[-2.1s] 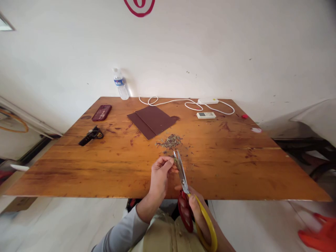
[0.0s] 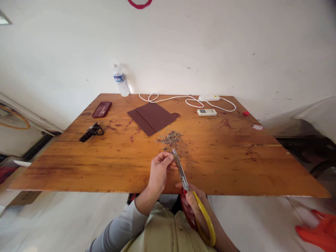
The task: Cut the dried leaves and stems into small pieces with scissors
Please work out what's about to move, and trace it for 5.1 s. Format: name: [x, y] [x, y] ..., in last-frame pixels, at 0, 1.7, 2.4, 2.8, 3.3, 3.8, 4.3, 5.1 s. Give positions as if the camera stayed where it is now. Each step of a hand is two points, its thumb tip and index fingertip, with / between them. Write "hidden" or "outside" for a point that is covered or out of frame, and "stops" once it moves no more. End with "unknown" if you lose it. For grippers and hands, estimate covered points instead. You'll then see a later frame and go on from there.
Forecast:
scissors with red and yellow handles: [186, 187] [186, 186] [184, 187] [184, 188] [187, 183] [189, 178] [191, 179] [189, 192]
dried green leaf: [175, 157] [175, 157] [172, 156] [172, 157] [174, 160] [164, 163] [165, 162] [167, 159]
left hand: [176, 155]/[173, 159] [176, 155]/[174, 159] [174, 155]/[172, 158] [174, 157]/[172, 159] [175, 159]/[174, 168] [159, 161]/[162, 162] [160, 164]/[163, 166] [162, 165]/[164, 164]

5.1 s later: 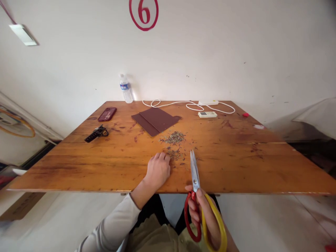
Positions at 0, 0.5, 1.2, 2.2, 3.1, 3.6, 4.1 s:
scissors with red and yellow handles: [196, 188] [198, 175] [197, 170] [186, 146] [185, 143] [185, 143] [183, 140]
dried green leaf: [171, 157] [174, 155] [173, 155] [172, 133] stops
left hand: [166, 163]/[168, 163] [173, 160]/[173, 162] [170, 157]/[172, 157] [175, 130]/[171, 131] stops
right hand: [197, 188]/[187, 188] [202, 174]/[189, 175] [197, 169]/[188, 171] [197, 146]/[190, 145] [188, 142]/[184, 140] [184, 142]/[181, 140] [189, 138]/[179, 149]

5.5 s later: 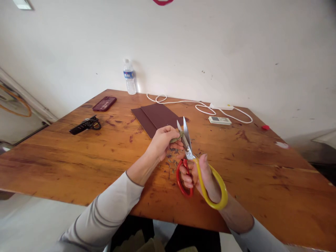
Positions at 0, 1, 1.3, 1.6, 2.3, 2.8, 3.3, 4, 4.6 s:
dried green leaf: [177, 137] [179, 132] [173, 129] stops
left hand: [180, 136]/[176, 135] [179, 132]/[176, 134] [177, 130]/[175, 132] [177, 130]/[175, 131] [177, 129]/[173, 131] [176, 128]/[175, 131] [175, 127]/[172, 129] [176, 128]/[170, 131] [177, 129]/[172, 132]
right hand: [182, 160]/[178, 156] [204, 152]/[185, 165] [201, 153]/[181, 161] [200, 153]/[182, 162] [202, 154]/[182, 165] [201, 155]/[180, 163] [203, 156]/[180, 164] [202, 156]/[181, 166] [202, 155]/[184, 166]

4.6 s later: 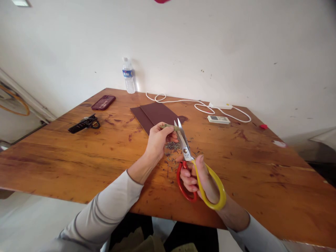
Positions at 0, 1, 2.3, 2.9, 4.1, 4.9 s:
dried green leaf: [171, 127] [168, 125] [178, 131] [178, 130] stops
left hand: [176, 128]/[171, 131] [172, 126]/[165, 130] [179, 134]/[174, 139] [178, 133]/[173, 138] [181, 132]/[176, 136] [181, 131]/[175, 135]

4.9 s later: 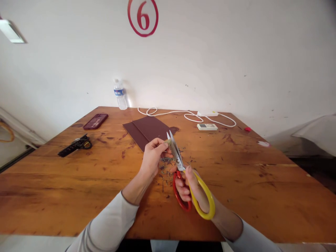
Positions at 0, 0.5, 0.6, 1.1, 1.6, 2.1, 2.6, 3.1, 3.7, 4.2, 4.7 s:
left hand: [170, 144]/[165, 148] [172, 146]/[167, 149] [172, 147]/[167, 150] [172, 145]/[168, 149] [172, 145]/[168, 147] [170, 143]/[165, 145] [169, 143]/[165, 145] [169, 142]/[164, 145] [169, 143]/[165, 146] [178, 149]/[172, 149] [173, 148]/[166, 149]
right hand: [186, 168]/[178, 175] [194, 169]/[179, 176] [193, 170]/[180, 177] [190, 167]/[178, 176] [189, 166]/[177, 176] [188, 168]/[177, 177] [184, 169]/[176, 177] [180, 170]/[175, 177] [191, 164]/[180, 173] unknown

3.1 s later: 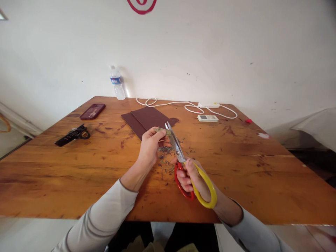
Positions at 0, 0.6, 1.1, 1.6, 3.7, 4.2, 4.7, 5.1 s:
scissors with red and yellow handles: [181, 157] [183, 153] [184, 155] [185, 157] [186, 233] [188, 231] stops
dried green leaf: [163, 130] [164, 131] [171, 135] [167, 134] [180, 195] stops
left hand: [168, 131]/[164, 134] [169, 132]/[164, 135] [177, 138]/[172, 138] [173, 137]/[165, 138] [181, 198]/[174, 202] [182, 196]/[174, 200] stops
right hand: [180, 158]/[174, 165] [191, 152]/[179, 161] unknown

